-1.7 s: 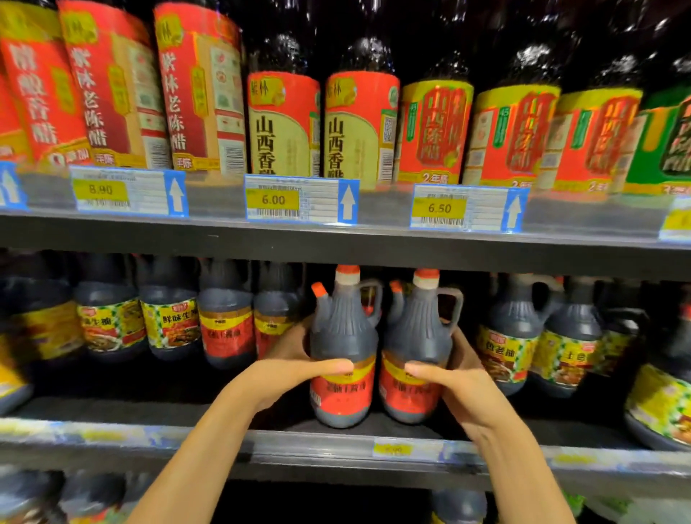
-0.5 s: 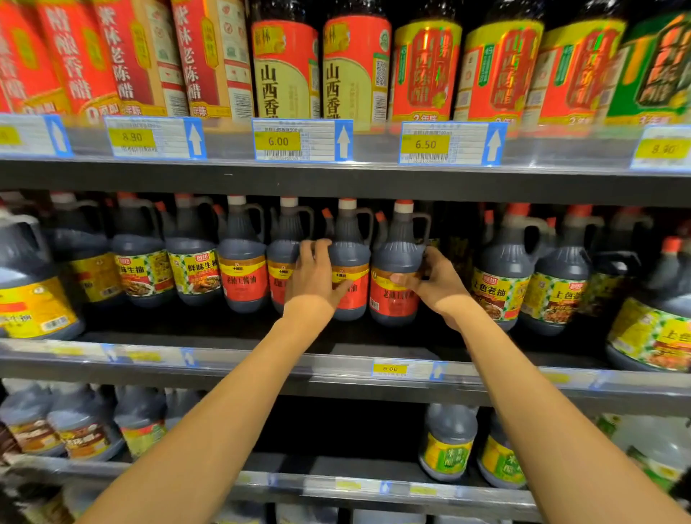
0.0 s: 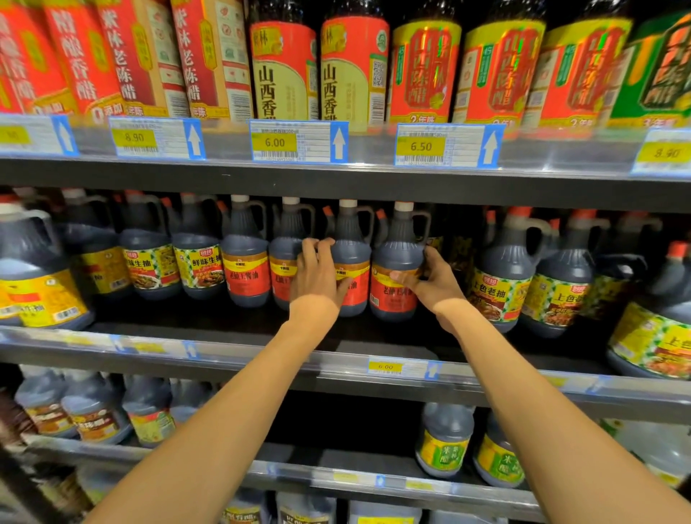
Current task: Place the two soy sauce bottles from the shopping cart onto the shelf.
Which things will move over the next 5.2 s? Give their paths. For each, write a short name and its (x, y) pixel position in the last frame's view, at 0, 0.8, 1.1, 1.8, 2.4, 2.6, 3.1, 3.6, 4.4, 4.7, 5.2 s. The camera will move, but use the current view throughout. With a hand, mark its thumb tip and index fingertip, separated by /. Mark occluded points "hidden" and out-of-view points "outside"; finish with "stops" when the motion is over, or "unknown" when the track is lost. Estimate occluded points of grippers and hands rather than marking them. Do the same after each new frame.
left hand: (346, 278)/(328, 239) (278, 305)/(266, 287) (234, 330)/(221, 290) (75, 397)/(56, 334) outside unknown
right hand: (391, 275)/(409, 249) (384, 301)/(395, 272) (335, 339)/(357, 304) (163, 384)/(172, 318) outside outside unknown

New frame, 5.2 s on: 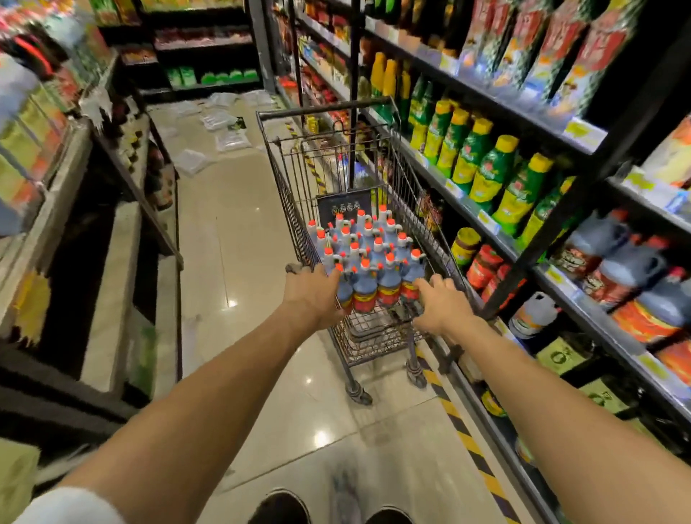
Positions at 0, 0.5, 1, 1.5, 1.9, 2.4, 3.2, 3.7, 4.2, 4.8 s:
red-label soy sauce bottle: (389, 281) (389, 281) (389, 281) (389, 281) (389, 281) (400, 278) (402, 284) (408, 288) (416, 284) (412, 199)
red-label soy sauce bottle: (412, 276) (412, 276) (412, 276) (412, 276) (412, 276) (415, 294) (415, 310) (416, 308) (426, 310) (424, 239)
left hand: (347, 309)/(334, 273) (336, 242)/(331, 220) (347, 221)/(351, 208) (382, 255)/(391, 242) (388, 270)/(401, 263) (403, 270)/(404, 265) (393, 286)/(411, 271) (407, 294)/(417, 272) (408, 288)/(421, 271) (392, 195)/(412, 197)
right hand: (410, 319)/(417, 283) (386, 264)/(398, 244) (394, 249)/(412, 237) (413, 254)/(421, 244) (403, 275)/(416, 265) (418, 282)/(424, 291) (399, 295)/(427, 309) (402, 291)/(428, 308) (408, 294)/(432, 305) (399, 217)/(427, 227)

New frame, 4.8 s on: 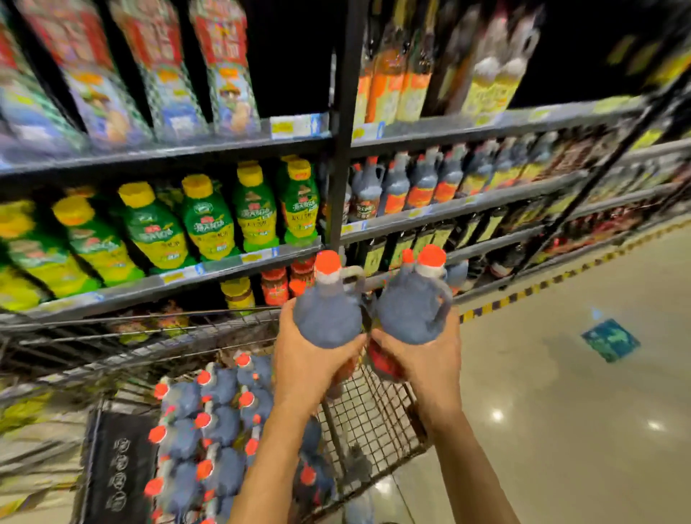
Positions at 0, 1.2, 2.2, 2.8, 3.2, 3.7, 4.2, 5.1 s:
red-label soy sauce bottle: (329, 316) outside outside outside outside outside outside outside
red-label soy sauce bottle: (409, 313) outside outside outside outside outside outside outside
left hand: (370, 336)/(336, 313) outside outside outside outside outside outside outside
right hand: (376, 336)/(414, 303) outside outside outside outside outside outside outside

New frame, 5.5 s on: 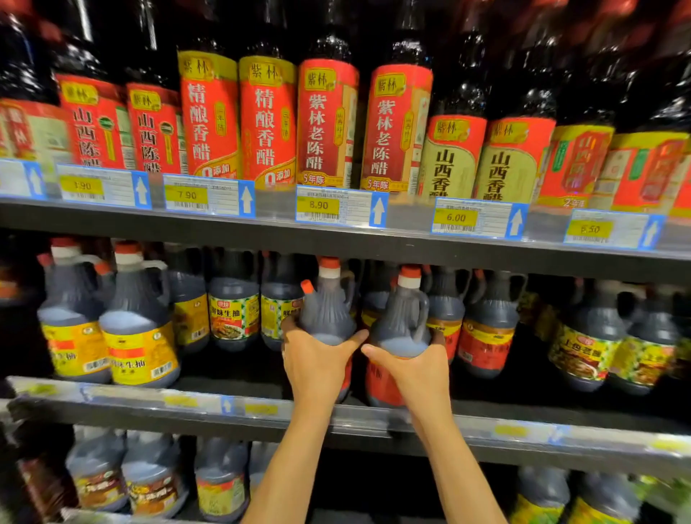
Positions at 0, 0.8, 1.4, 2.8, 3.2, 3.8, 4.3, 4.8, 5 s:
left hand: (369, 327)/(307, 324) (357, 342)/(310, 335) (346, 386)/(296, 332) outside unknown
right hand: (360, 346)/(394, 352) (360, 350)/(391, 371) (375, 376)/(423, 337) outside unknown

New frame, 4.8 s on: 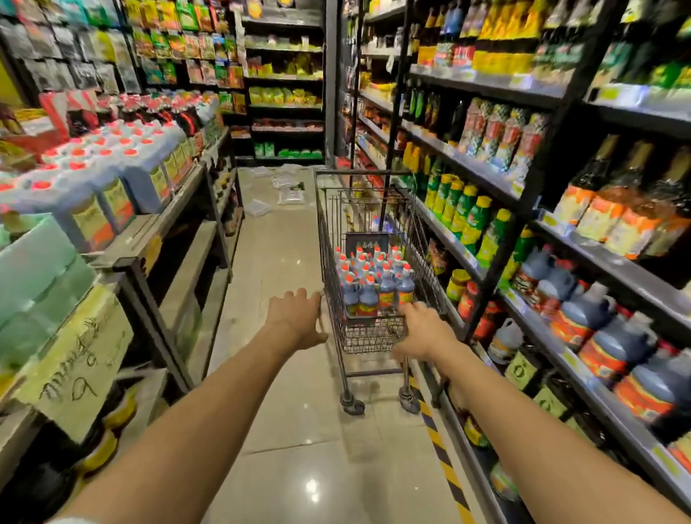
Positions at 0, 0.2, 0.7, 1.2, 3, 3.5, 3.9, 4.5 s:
red-label soy sauce bottle: (350, 295) (350, 295) (350, 295) (350, 295) (375, 294) (377, 305) (381, 289) (388, 262)
red-label soy sauce bottle: (368, 296) (368, 296) (368, 296) (368, 296) (393, 311) (400, 316) (402, 319) (402, 278)
left hand: (332, 331)/(316, 295) (333, 308)/(323, 279) (346, 269)/(343, 250) (353, 272)/(355, 261) (377, 302)/(382, 293) (372, 314)/(378, 307) unknown
right hand: (388, 349)/(400, 307) (383, 320)/(395, 291) (373, 279)/(384, 265) (373, 288)/(388, 279) (384, 310)/(405, 308) (387, 313)/(407, 311) (390, 314)/(408, 316) (387, 270)/(398, 278)

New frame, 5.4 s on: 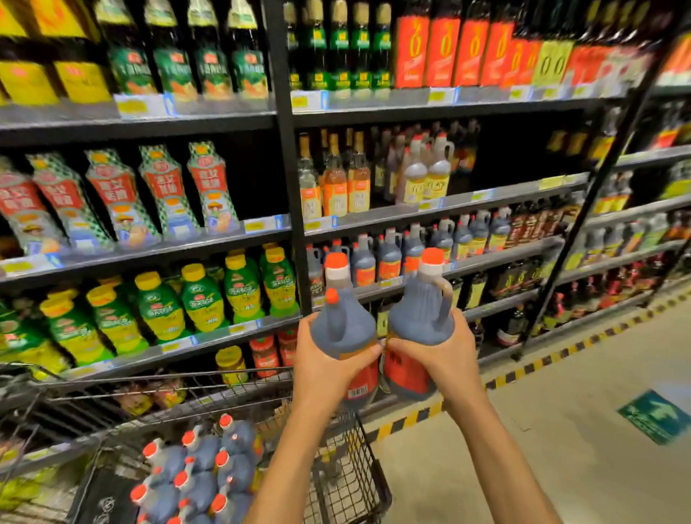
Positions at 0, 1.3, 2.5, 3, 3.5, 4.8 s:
red-label soy sauce bottle: (344, 330) (644, 208) outside outside outside outside
red-label soy sauce bottle: (419, 324) outside outside outside outside outside
left hand: (379, 347)/(336, 314) (675, 223)/(638, 200) outside outside outside outside
right hand: (389, 340)/(425, 309) (688, 224)/outside outside outside outside outside

